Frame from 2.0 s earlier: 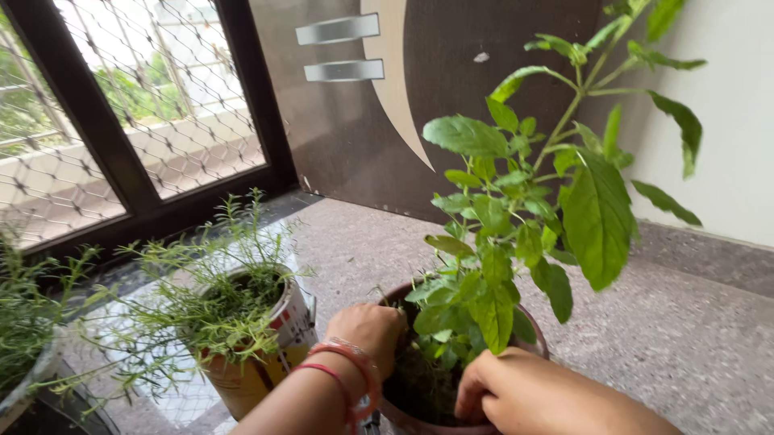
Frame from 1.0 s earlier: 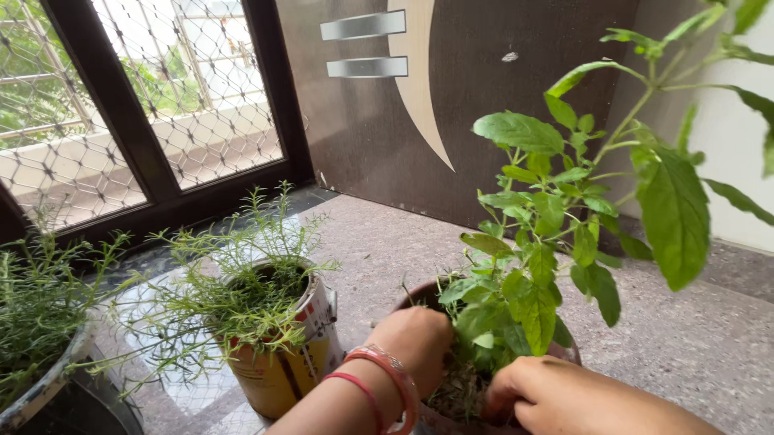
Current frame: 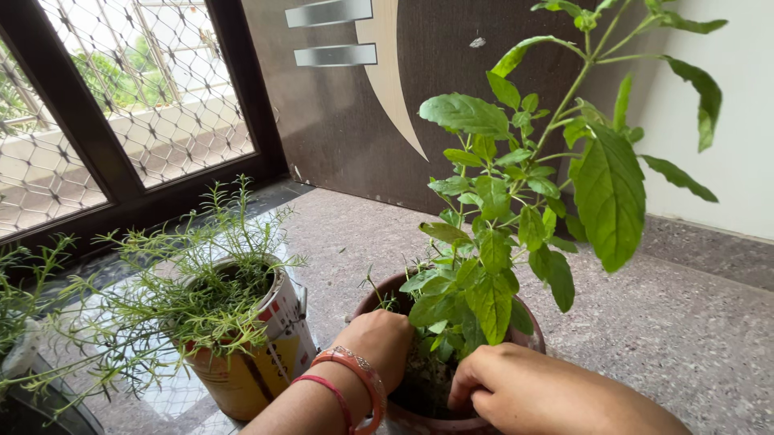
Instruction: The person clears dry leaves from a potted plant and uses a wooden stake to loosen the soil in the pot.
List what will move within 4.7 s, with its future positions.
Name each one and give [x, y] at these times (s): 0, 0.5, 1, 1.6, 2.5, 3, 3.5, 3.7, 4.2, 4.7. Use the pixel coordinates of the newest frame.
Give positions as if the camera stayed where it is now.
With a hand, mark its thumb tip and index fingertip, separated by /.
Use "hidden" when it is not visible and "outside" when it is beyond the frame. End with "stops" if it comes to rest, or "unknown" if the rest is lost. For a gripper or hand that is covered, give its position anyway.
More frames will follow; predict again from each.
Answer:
left hand: [391, 355]/[396, 353] [397, 351]/[400, 353] [392, 389]/[394, 373] [392, 341]/[398, 339] [405, 337]/[411, 342] [404, 341]/[409, 342] [404, 345]/[411, 343] [404, 346]/[411, 344] [356, 333]/[380, 320] [372, 403]/[355, 393]
right hand: [489, 401]/[460, 403] [489, 402]/[459, 406] [482, 405]/[456, 407] [492, 406]/[460, 408] [459, 392]/[460, 391] [460, 398]/[463, 396] [459, 397]/[458, 392] [458, 398]/[456, 391] [498, 366]/[465, 355] [486, 393]/[458, 389]

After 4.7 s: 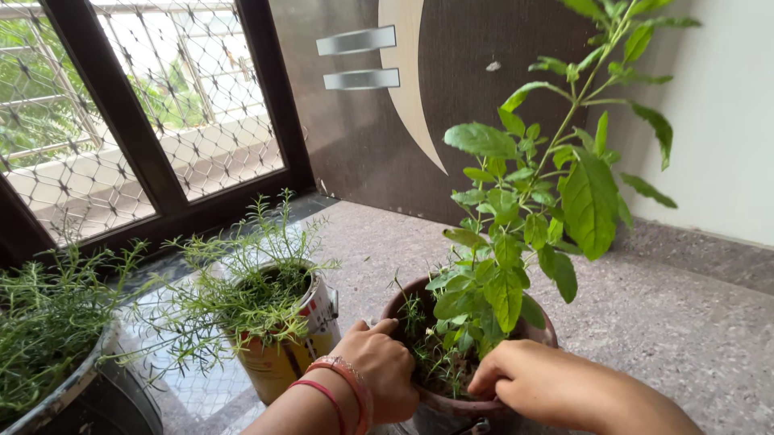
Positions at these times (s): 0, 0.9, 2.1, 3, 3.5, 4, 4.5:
brown pot with basil plant: [469, 344] [473, 367] [464, 340] [456, 349] stops
left hand: [401, 394]/[385, 388] [397, 408]/[404, 401] [498, 390]/[494, 387] [487, 371]/[483, 366] [491, 367]/[488, 363] [499, 373]/[497, 365] [505, 369]/[500, 355]
right hand: [501, 389]/[477, 387] [480, 409]/[458, 416] [562, 325]/[542, 308] [545, 321]/[522, 306] stops

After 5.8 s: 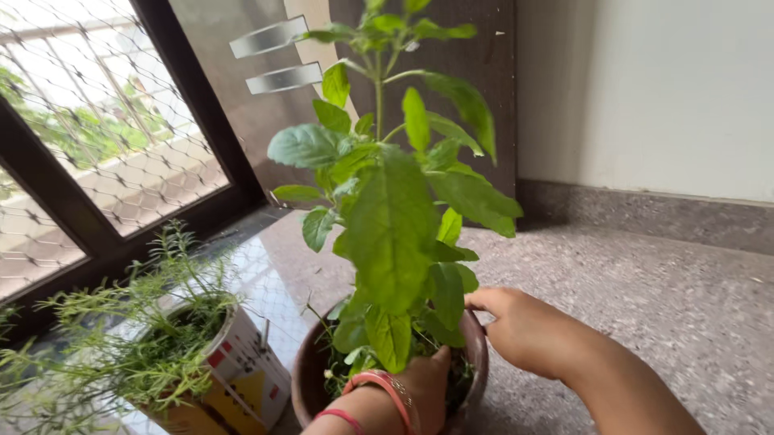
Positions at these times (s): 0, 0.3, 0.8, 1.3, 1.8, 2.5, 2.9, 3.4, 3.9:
brown pot with basil plant: [389, 369] [392, 372] [386, 363] [389, 359] [405, 361] stops
left hand: [431, 404]/[442, 364] [446, 368]/[437, 361] [436, 336]/[450, 355] [456, 347]/[458, 323] [280, 393]/[315, 355] [350, 365]/[357, 357] [362, 374]/[363, 374] [367, 377]/[367, 369] [370, 385]/[364, 378]
right hand: [479, 324]/[452, 302] [483, 335]/[454, 311] [489, 337]/[459, 309] [506, 306]/[476, 271] [473, 304]/[453, 316] [458, 384]/[438, 383] [456, 389]/[435, 393] [431, 404]/[418, 416] [425, 413]/[414, 426]

